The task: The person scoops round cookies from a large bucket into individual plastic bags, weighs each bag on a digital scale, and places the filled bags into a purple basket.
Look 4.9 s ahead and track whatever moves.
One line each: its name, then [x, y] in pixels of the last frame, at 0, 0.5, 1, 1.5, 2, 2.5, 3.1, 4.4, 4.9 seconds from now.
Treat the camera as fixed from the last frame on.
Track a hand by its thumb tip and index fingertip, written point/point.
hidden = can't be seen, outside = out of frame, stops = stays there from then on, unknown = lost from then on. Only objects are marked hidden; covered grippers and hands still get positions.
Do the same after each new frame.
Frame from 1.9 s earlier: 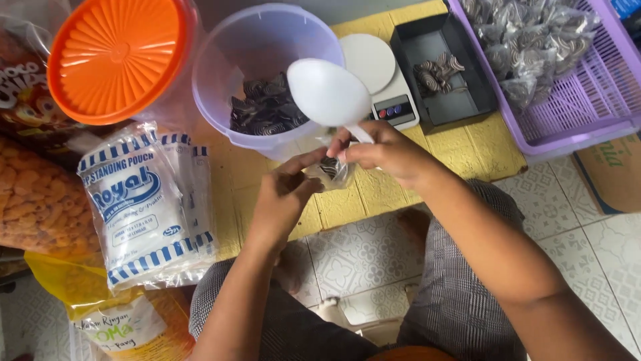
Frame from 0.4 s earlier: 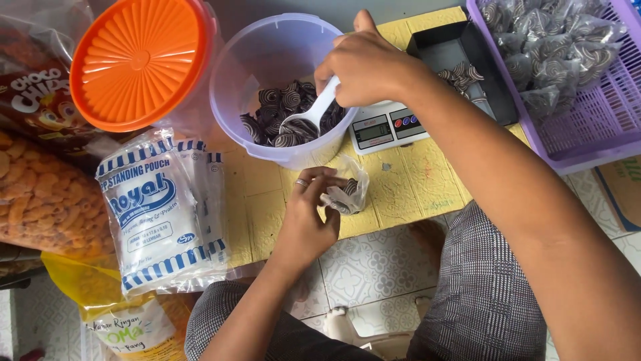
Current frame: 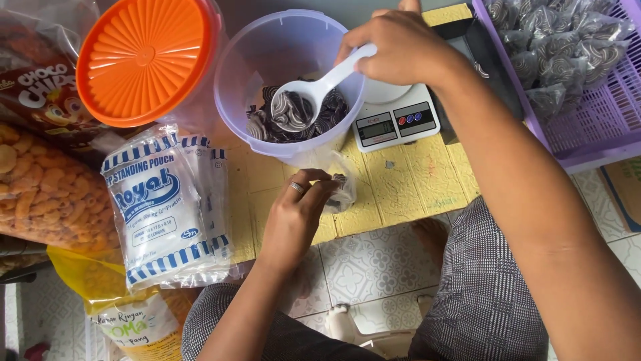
white plastic spoon: [317, 90] [341, 79] [359, 119] [373, 116] [365, 115] [353, 113] [315, 104] stops
clear plastic bag of cookies: [335, 185] [327, 187] [345, 191] [342, 185] [342, 177] [339, 175] [333, 170] [365, 166] [370, 171]
left hand: [331, 191]/[335, 182] [319, 179]/[322, 179] [333, 186]/[334, 182] [328, 175]/[330, 173] [327, 174]/[327, 172] [322, 176]/[320, 176] [315, 177]/[314, 177] [350, 167]/[332, 156] [353, 173]/[368, 174]
right hand: [365, 64]/[339, 69] [402, 55]/[373, 54] [426, 96]/[401, 101] [454, 94]/[425, 102] [447, 101]/[421, 102] [432, 101]/[405, 103] [355, 98]/[341, 86] [376, 152]/[373, 159] [380, 155]/[367, 151]

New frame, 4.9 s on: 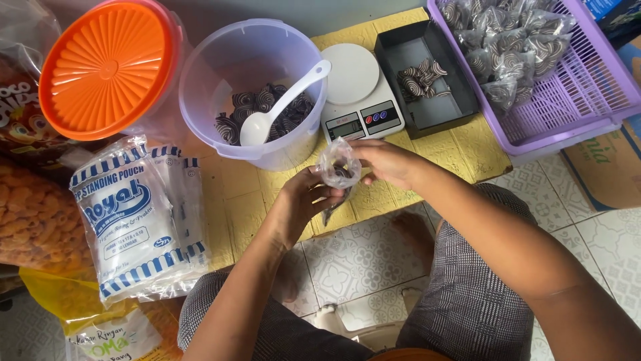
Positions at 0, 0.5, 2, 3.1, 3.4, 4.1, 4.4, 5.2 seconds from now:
white plastic spoon: [277, 108] [277, 108] [277, 108] [268, 108] [277, 118] [301, 79] [297, 98] [277, 97]
clear plastic bag of cookies: [339, 170] [339, 175] [296, 180] [279, 175] stops
left hand: [320, 173]/[336, 173] [316, 183]/[315, 172] [258, 162]/[271, 162] [265, 195]/[265, 189] [265, 194]/[268, 187] [256, 173]/[264, 169] [254, 171]/[260, 167] [253, 173]/[253, 167]
right hand: [348, 154]/[336, 151] [360, 164]/[366, 150] [303, 162]/[301, 170] [300, 83]/[288, 105] [297, 84]/[284, 98] [343, 53]/[325, 54] [343, 74]/[332, 75] [303, 77]/[287, 83]

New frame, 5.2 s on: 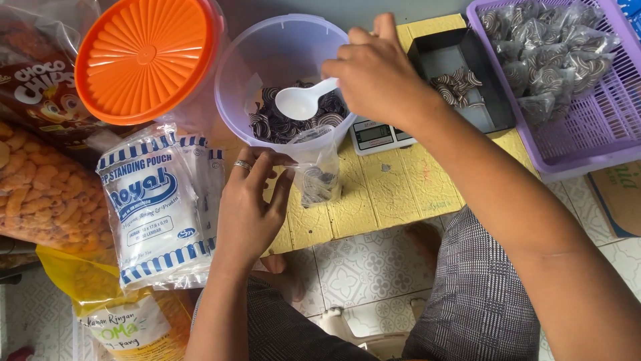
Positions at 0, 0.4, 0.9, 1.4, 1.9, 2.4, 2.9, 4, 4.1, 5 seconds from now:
white plastic spoon: [312, 94] [324, 85] stops
clear plastic bag of cookies: [317, 172] [317, 176] [362, 200] [415, 165] [422, 178] [394, 166] [392, 151] [382, 70] [386, 69] [395, 67]
left hand: [292, 171]/[290, 165] [296, 167]/[292, 163] [361, 187]/[346, 181] [422, 209]/[406, 130] [429, 242]/[436, 167] [418, 166]/[375, 137] [409, 131]/[386, 135] [371, 108]/[365, 69] [380, 96]/[365, 67] [383, 101]/[383, 72]
right hand: [345, 76]/[328, 81] [337, 168]/[335, 154] [384, 193]/[374, 190] [425, 144]/[416, 152] [455, 82]/[444, 87] [388, 162]/[376, 156] [411, 161]/[404, 165] [401, 75]/[408, 72] [420, 62]/[420, 63] [440, 68]/[434, 71]

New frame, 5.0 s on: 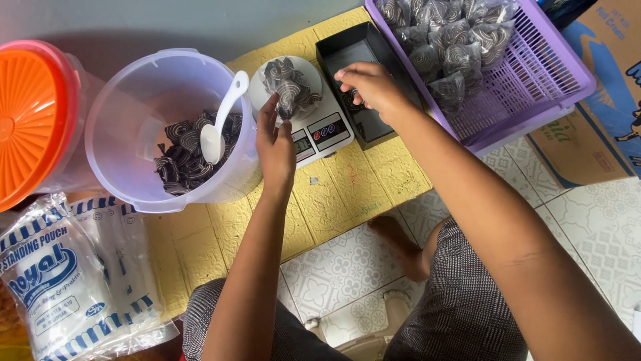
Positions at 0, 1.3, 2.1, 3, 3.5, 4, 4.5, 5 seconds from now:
clear plastic bag of cookies: [288, 88] [403, 35] [524, 54] [516, 39] [512, 56] stops
empty clear plastic bag: hidden hidden hidden hidden hidden hidden [400, 106] [345, 157]
left hand: [285, 125]/[278, 95] [406, 58]/[353, 41] [517, 85]/[501, 49] [489, 83]/[509, 56] [374, 127]/[388, 124] [372, 123]/[385, 109] [389, 90]/[390, 81] [330, 144]/[315, 137]
right hand: [340, 76]/[337, 79] [415, 40]/[419, 6] [526, 76]/[539, 51] [517, 32]/[532, 20] [399, 119]/[392, 109] [392, 114]/[398, 112] [406, 63]/[408, 64] [366, 143]/[360, 138]

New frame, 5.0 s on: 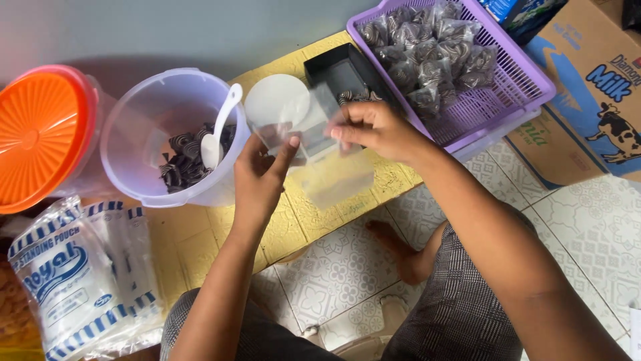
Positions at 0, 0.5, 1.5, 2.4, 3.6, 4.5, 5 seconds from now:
empty clear plastic bag: [316, 150] [312, 188] [289, 178] [310, 187] [289, 170] [281, 175] [277, 153]
left hand: [300, 138]/[289, 134] [248, 164]/[253, 161] [278, 179]/[258, 172] [296, 181]/[301, 198] [266, 164]/[263, 169] [274, 178]/[263, 176] [284, 177]/[291, 175]
right hand: [333, 137]/[329, 134] [342, 200]/[327, 182] [299, 164]/[300, 167] [312, 159]/[308, 149] [301, 157]/[292, 147] [299, 175]/[290, 186] [293, 161]/[293, 158]

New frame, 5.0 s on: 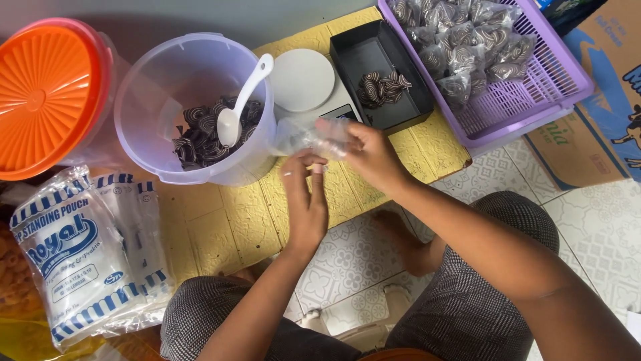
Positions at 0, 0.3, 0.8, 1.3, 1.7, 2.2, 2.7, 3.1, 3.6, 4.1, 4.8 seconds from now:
white plastic spoon: [240, 103] [240, 103] [240, 103] [240, 103] [240, 103] [228, 120] [218, 92] [222, 110] [237, 131] [240, 135] [245, 96]
empty clear plastic bag: [309, 138] [305, 149] [312, 166] [284, 159] [265, 186] [255, 213] [251, 214] [254, 211] [245, 208] [243, 200] [262, 204]
left hand: [316, 165]/[322, 164] [323, 174]/[308, 164] [300, 182]/[293, 166] [272, 183]/[274, 191] [238, 197]/[258, 175] [229, 223]/[249, 197] [225, 217]/[243, 205] [228, 213]/[247, 201] [220, 213]/[239, 193] [216, 209]/[234, 183] [239, 206]/[253, 185]
right hand: [325, 148]/[323, 144] [311, 175]/[307, 170] [325, 182]/[302, 168] [288, 180]/[287, 176] [263, 208]/[260, 196] [218, 114]/[214, 103] [230, 82]/[226, 89] [251, 85]/[221, 101] [251, 100]/[235, 123] [251, 111]/[236, 133] [273, 73]/[249, 78]

